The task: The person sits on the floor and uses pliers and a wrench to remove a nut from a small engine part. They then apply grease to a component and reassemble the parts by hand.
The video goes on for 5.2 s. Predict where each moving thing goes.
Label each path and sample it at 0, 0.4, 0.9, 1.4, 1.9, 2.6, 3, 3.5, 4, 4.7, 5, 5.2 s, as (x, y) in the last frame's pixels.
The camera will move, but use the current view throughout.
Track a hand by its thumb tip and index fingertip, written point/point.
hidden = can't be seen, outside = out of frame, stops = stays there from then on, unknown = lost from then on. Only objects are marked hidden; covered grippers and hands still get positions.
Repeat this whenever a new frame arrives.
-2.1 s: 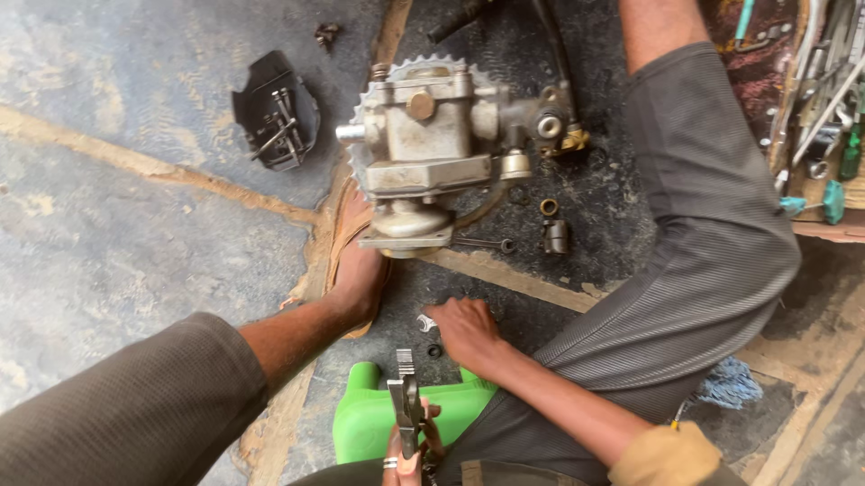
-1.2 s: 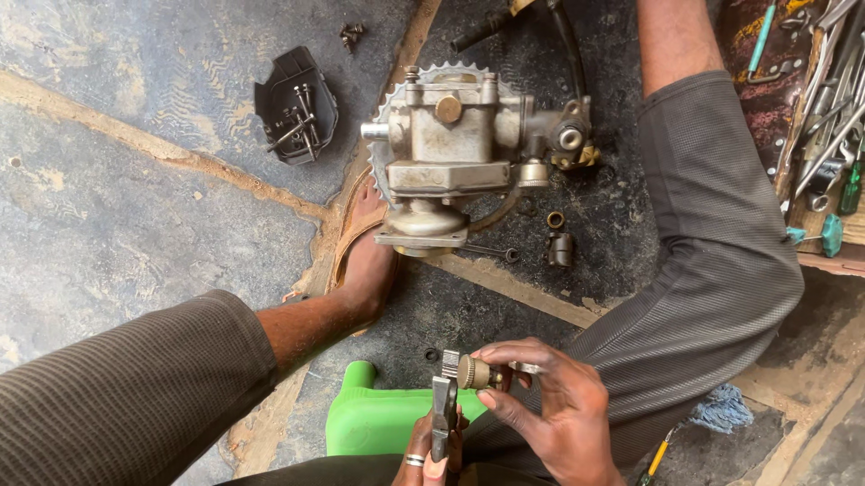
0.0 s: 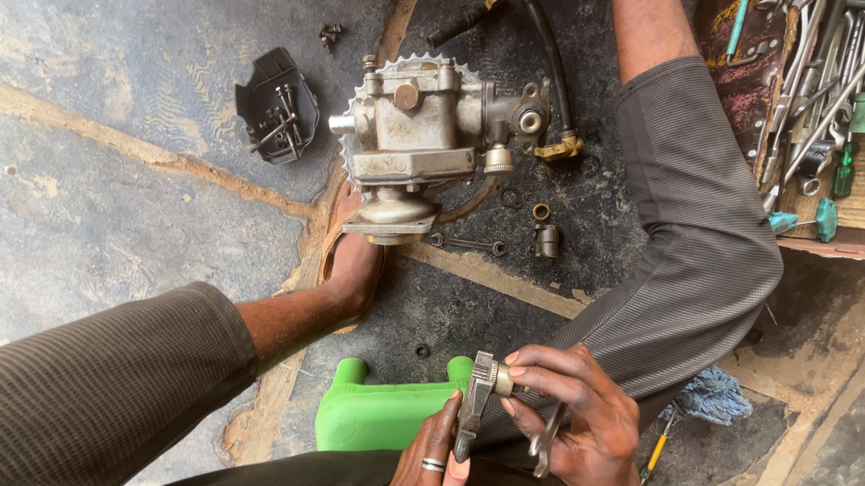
pink-handled pliers: (472, 412) (475, 411) (474, 412) (478, 419) (508, 437) (432, 418) (433, 424) (437, 424) (439, 434) (434, 446) (436, 447) (427, 441)
silver open-ended wrench: (549, 432) (537, 421) (534, 427) (534, 438) (557, 441) (513, 405) (525, 434) (529, 400) (500, 409) (493, 431) (491, 433) (481, 436)
knurled metal grease cup: (501, 379) (497, 374) (494, 380) (498, 389) (516, 401) (448, 378) (447, 385) (453, 386) (458, 400) (452, 412) (454, 415) (443, 409)
left hand: (464, 443)/(452, 393) (466, 442)/(457, 394) (464, 445)/(457, 394) (470, 448)/(457, 406) (481, 447)/(464, 412) (430, 442)/(415, 405) (431, 442)/(409, 405) (440, 446)/(408, 409) (441, 451)/(412, 411) (425, 453)/(405, 422) (426, 450)/(408, 422) (425, 445)/(403, 416)
right hand: (499, 400)/(520, 369) (494, 394)/(508, 367) (491, 402)/(505, 375) (495, 403)/(514, 388) (510, 414)/(532, 398) (525, 433)/(519, 395) (520, 429)/(513, 405) (512, 405)/(501, 388) (521, 436)/(507, 415) (495, 448)/(503, 426) (493, 445)/(501, 447) (483, 447)/(488, 425)

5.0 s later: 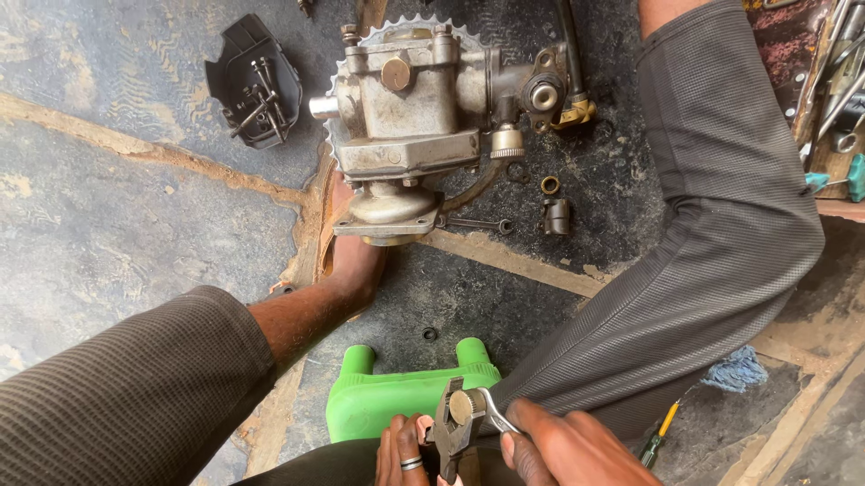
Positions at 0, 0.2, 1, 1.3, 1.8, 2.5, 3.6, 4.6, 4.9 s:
pink-handled pliers: (449, 439) (440, 434) (428, 431) (428, 434) (422, 427) (447, 424) (430, 400) (457, 425) (454, 425)
silver open-ended wrench: (506, 427) (495, 429) (477, 433) (476, 435) (462, 430) (505, 425) hidden (518, 429) (515, 439)
knurled metal grease cup: (465, 405) (453, 401) (436, 397) (436, 400) (429, 393) (461, 393) (517, 344) (529, 374) (532, 383)
left hand: (439, 442)/(418, 414) (437, 439)/(413, 410) (429, 439)/(411, 413) (431, 434)/(412, 411) (427, 428)/(414, 414) (446, 441)/(418, 401) (429, 432)/(448, 393) (446, 438)/(425, 409) (420, 471)/(428, 454)
right hand: (509, 440)/(516, 439) (498, 442)/(501, 416) (481, 444)/(492, 406) (478, 445)/(480, 415) (467, 440)/(468, 416) (502, 434)/(490, 417) (521, 370)/(505, 333) (540, 389)/(506, 360) (536, 399)/(516, 365)

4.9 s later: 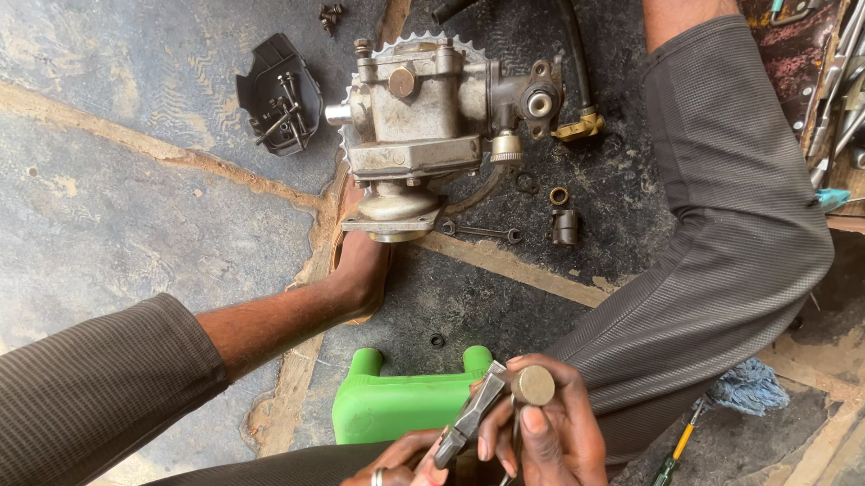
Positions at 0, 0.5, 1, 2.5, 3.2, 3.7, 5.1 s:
pink-handled pliers: (461, 428) (462, 436) (445, 429) (456, 455) (458, 454) (429, 413) (460, 423)
silver open-ended wrench: (515, 439) hidden hidden (560, 432) (509, 434) (488, 435) (537, 403)
knurled metal grease cup: (534, 385) (528, 416) (489, 385) (488, 417) (489, 416) (449, 373) (483, 386)
left hand: (425, 471)/(434, 455) (449, 472)/(452, 419) (439, 446)/(428, 401) (443, 472)/(439, 447) (447, 465)/(442, 440) (420, 444)/(415, 401) (461, 458)/(426, 404)
right hand: (536, 400)/(519, 367) (527, 422)/(540, 380) (493, 404)/(501, 363) (489, 442)/(500, 402) (487, 441)/(494, 400) (495, 447)/(491, 411) (554, 412)/(544, 400)

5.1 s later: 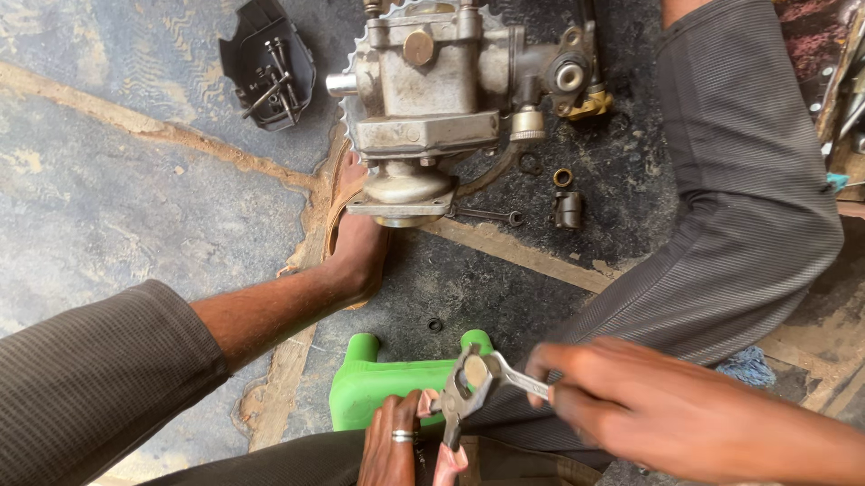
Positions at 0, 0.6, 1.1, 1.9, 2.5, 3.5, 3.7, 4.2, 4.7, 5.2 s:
pink-handled pliers: (456, 408) (475, 449) (473, 460) (467, 466) (442, 477) (416, 467) (415, 463) (398, 458) (396, 454) (372, 456)
silver open-ended wrench: (538, 389) (535, 428) (536, 451) (532, 469) (509, 474) (460, 447) (457, 446) (438, 440) (438, 426) (424, 418)
knurled metal grease cup: (478, 370) (507, 425) (506, 437) (501, 448) (472, 462) (431, 442) (430, 438) (408, 430) (403, 427) (395, 423)
left hand: (457, 443)/(420, 389) (442, 444)/(428, 411) (435, 425)/(427, 399) (426, 388)/(426, 374) (383, 269)/(385, 267) (387, 258)/(391, 258) (391, 250)/(394, 249) (388, 255)/(389, 255) (386, 251)/(388, 246) (395, 247)/(401, 236)
right hand: (557, 398)/(545, 385) (542, 440)/(545, 412) (539, 453)/(535, 454) (527, 471)/(533, 450) (515, 477)/(512, 451) (465, 447)/(464, 443) (461, 447)/(460, 445) (444, 449)/(439, 441) (439, 436)/(447, 418) (424, 418)/(433, 391)

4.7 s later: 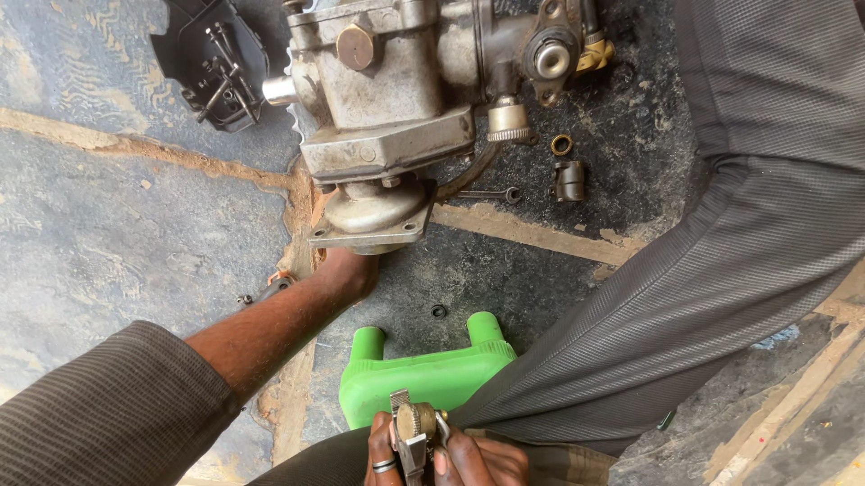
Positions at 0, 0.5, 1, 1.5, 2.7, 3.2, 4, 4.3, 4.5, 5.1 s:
pink-handled pliers: (409, 452) (387, 457) (407, 428) (412, 392) (434, 224) (415, 243) stops
silver open-ended wrench: (443, 433) (425, 431) (462, 415) (487, 402) (590, 292) (800, 381) (807, 356) (681, 336) (547, 382) (654, 424)
knurled metal grease cup: (415, 423) (400, 431) (431, 406) (456, 393) (544, 257) (551, 247) (562, 233) (559, 229) (566, 233) (577, 244)
left hand: (375, 242)/(377, 236) (384, 237)/(390, 224) (371, 201)/(384, 193) (373, 208)/(384, 193) (446, 287)/(430, 225) (520, 272)/(547, 245) (537, 254)/(542, 226) (535, 253)/(539, 223) (540, 253)/(544, 222) (549, 254)/(558, 226)
right hand: (445, 444)/(452, 423) (426, 431)/(432, 402) (454, 422)/(449, 402) (475, 412)/(470, 389) (594, 268)/(567, 268) (813, 365)/(772, 347) (810, 345)/(813, 335) (660, 353)/(672, 334) (556, 402)/(554, 374) (666, 433)/(649, 406)

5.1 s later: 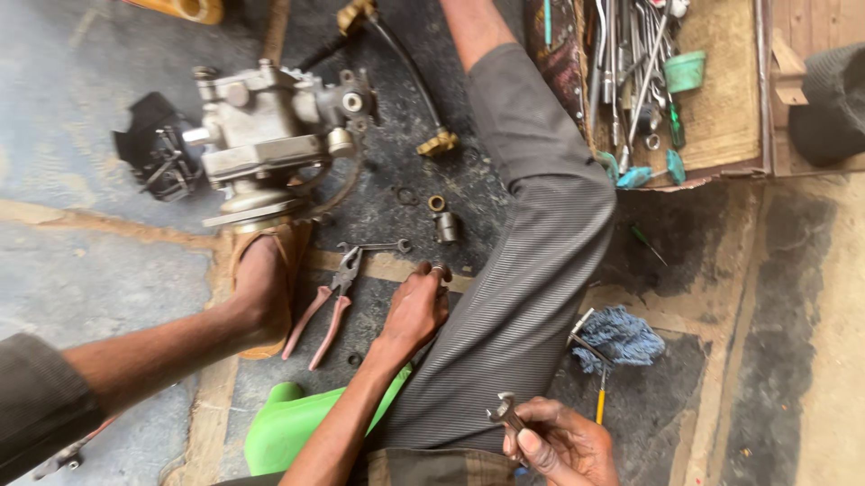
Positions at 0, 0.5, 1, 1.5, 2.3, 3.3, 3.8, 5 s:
silver open-ended wrench: (519, 429) (550, 402) hidden hidden hidden hidden hidden hidden
knurled metal grease cup: (441, 273) (429, 285) (462, 299) (489, 362) (486, 229) (547, 244) (538, 231) (495, 211)
flanged metal cylinder part: (447, 227) (447, 227) hidden hidden hidden (395, 147) (420, 148) (413, 147)
left hand: (439, 297)/(446, 275) (436, 290)/(438, 271) (462, 286)/(469, 267) (510, 335)/(514, 283) (453, 265)/(455, 244) (477, 153)/(480, 155) (492, 155)/(489, 160) (474, 158)/(472, 157)
right hand: (527, 434)/(517, 415) (552, 398)/(562, 399) (542, 374)/(552, 348) (490, 347)/(491, 310) (494, 249)/(505, 234) (557, 277)/(595, 243) (555, 263)/(575, 229) (511, 251)/(544, 201)

